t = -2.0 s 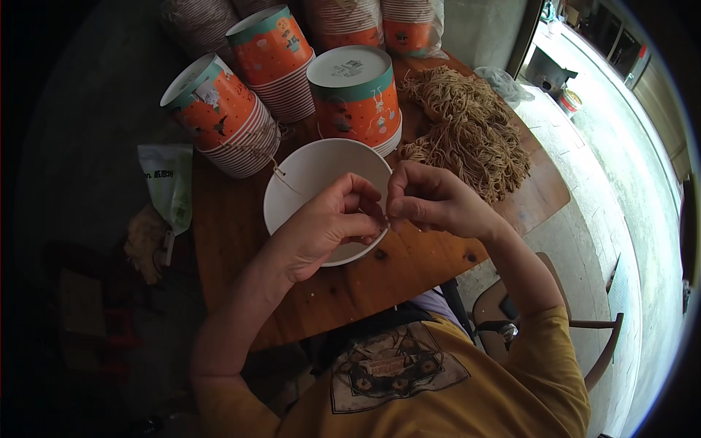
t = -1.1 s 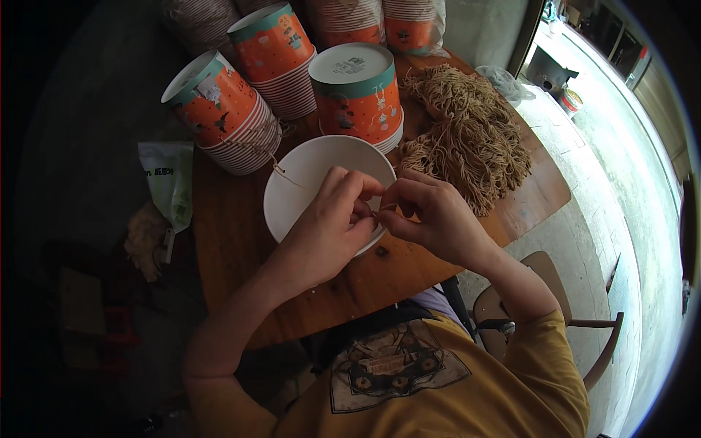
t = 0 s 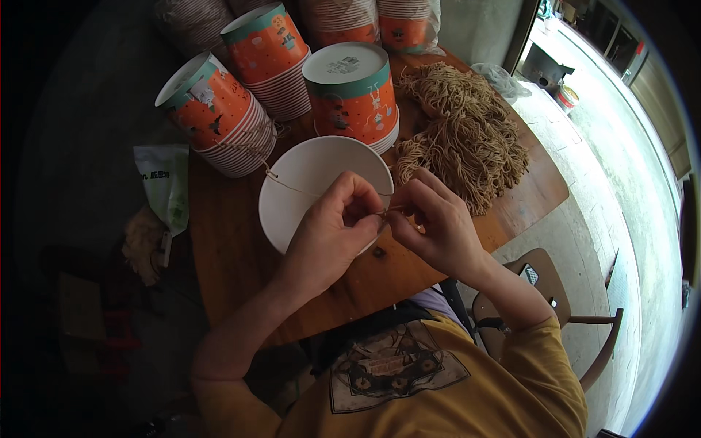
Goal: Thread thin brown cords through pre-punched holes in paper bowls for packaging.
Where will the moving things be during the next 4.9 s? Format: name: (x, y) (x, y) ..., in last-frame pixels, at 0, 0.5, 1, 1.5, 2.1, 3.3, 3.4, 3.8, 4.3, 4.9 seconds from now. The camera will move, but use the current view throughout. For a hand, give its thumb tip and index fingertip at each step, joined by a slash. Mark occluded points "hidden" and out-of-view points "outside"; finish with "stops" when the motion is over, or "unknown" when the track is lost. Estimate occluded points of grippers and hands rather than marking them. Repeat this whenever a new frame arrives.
left hand: (380, 218)/(375, 205) (382, 221)/(381, 190) (376, 214)/(380, 212) (378, 213)/(382, 221) (383, 214)/(388, 222) (390, 213)/(396, 223) (391, 215)/(396, 223) (394, 227)/(393, 225) (388, 219)/(386, 214) (380, 208)/(386, 210)
right hand: (394, 219)/(399, 206) (394, 221)/(400, 212) (391, 222)/(396, 213) (395, 220)/(399, 209) (393, 222)/(397, 210) (402, 235)/(411, 224) (400, 233)/(407, 222) (411, 214)/(409, 213) (416, 213)/(410, 215) (412, 222)/(411, 226)

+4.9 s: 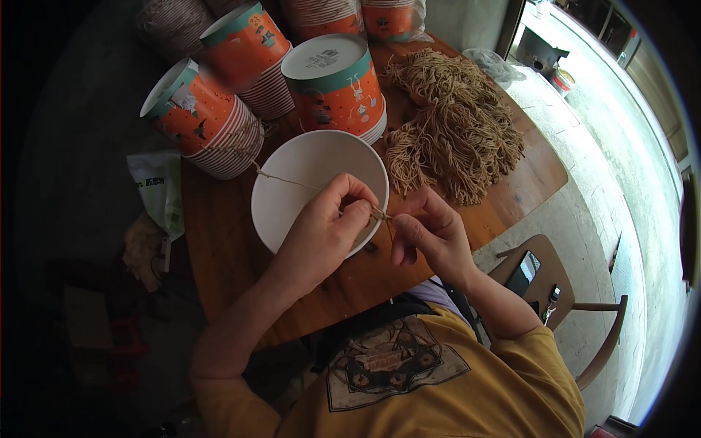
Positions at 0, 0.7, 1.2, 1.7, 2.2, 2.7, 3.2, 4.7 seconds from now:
orange paper bowl with teal base: (318, 194) (318, 194) (313, 195) (301, 209) (299, 268) (299, 263) (156, 197) (160, 107)
thin brown cord: (305, 185) (303, 185) (300, 183) (315, 156) (263, 233) (247, 220) hidden hidden
left hand: (365, 203)/(371, 205) (367, 203)/(369, 204) (367, 215)/(356, 203) (308, 253)/(298, 241) (284, 261)/(279, 227) (281, 246)/(291, 222) (130, 152)/(148, 132) (295, 134)/(298, 126)
right hand: (400, 216)/(399, 220) (392, 224)/(393, 203) (403, 227)/(408, 216) (411, 192)/(415, 183) (277, 229)/(280, 220) (243, 177)/(253, 177) (230, 200)/(224, 116) (302, 82)/(310, 56)

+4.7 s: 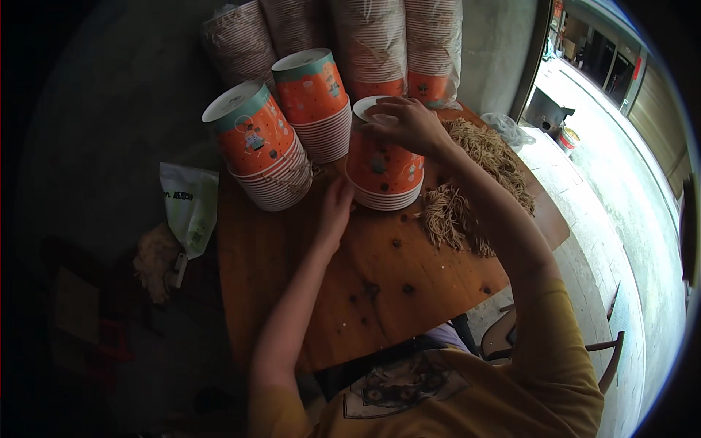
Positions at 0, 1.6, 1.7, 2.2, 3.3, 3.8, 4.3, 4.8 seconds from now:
orange paper bowl with teal base: (386, 148) (410, 89) (393, 106) (349, 262) (394, 263) (397, 261) (394, 258) (383, 254)
thin brown cord: hidden hidden hidden (413, 239) hidden (418, 243) (440, 248) (460, 253)
left hand: (348, 182)/(347, 175) (312, 109)/(333, 89) (259, 119)/(283, 95) (304, 229)/(306, 225) (389, 251)/(402, 224) (392, 253)/(410, 218) (383, 259)/(403, 225) (368, 271)/(372, 232)
right hand: (367, 137)/(371, 114) (454, 194)/(453, 190) (460, 186)/(457, 182) (414, 222)/(414, 227) (406, 248)/(413, 214) (425, 244)/(434, 240) (418, 243)/(416, 245) (394, 265)/(403, 256)

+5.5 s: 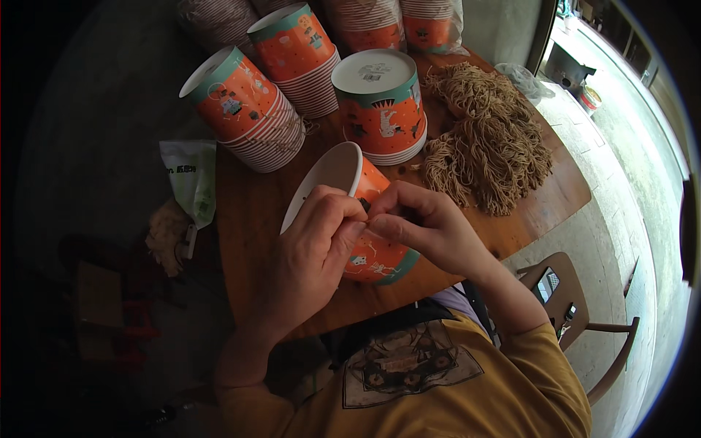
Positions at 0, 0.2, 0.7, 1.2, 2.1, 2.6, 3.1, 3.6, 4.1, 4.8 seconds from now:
orange paper bowl with teal base: (350, 208) (351, 210) (351, 208) (361, 222) (375, 215) (380, 211) (381, 209) (385, 208) stops
thin brown cord: (408, 219) (394, 221) (414, 214) (432, 208) (451, 227) (455, 223) (453, 221) (453, 199) stops
left hand: (359, 228)/(361, 216) (358, 229)/(360, 208) (356, 237)/(364, 206) (410, 231)/(408, 229) (440, 199)/(443, 203) (435, 203)/(445, 205) (443, 195)/(446, 198) (450, 197)/(454, 200) (448, 199)/(454, 199) (446, 205)/(453, 202)
right hand: (373, 230)/(377, 230) (377, 227)/(381, 224) (379, 225)/(391, 222) (426, 237)/(437, 232) (434, 205)/(429, 191) (438, 194)/(435, 185) (436, 194)/(434, 184) (463, 198)/(472, 188) (444, 232)/(460, 222) (449, 231)/(460, 225)

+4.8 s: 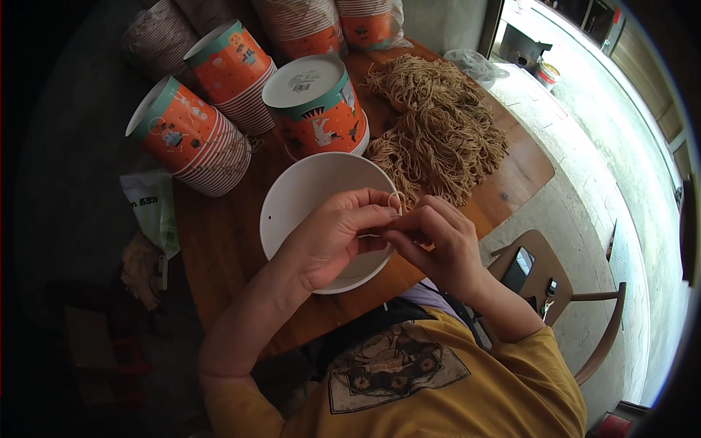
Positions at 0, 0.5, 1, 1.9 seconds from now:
thin brown cord: (396, 201) (400, 213) (398, 227) (394, 220)
left hand: (387, 208)/(395, 203) (394, 225)/(392, 206) (384, 217)/(387, 183) (379, 219)/(383, 204)
right hand: (394, 235)/(404, 227) (409, 212)/(411, 201) (402, 222)/(410, 206) (399, 224)/(406, 211)

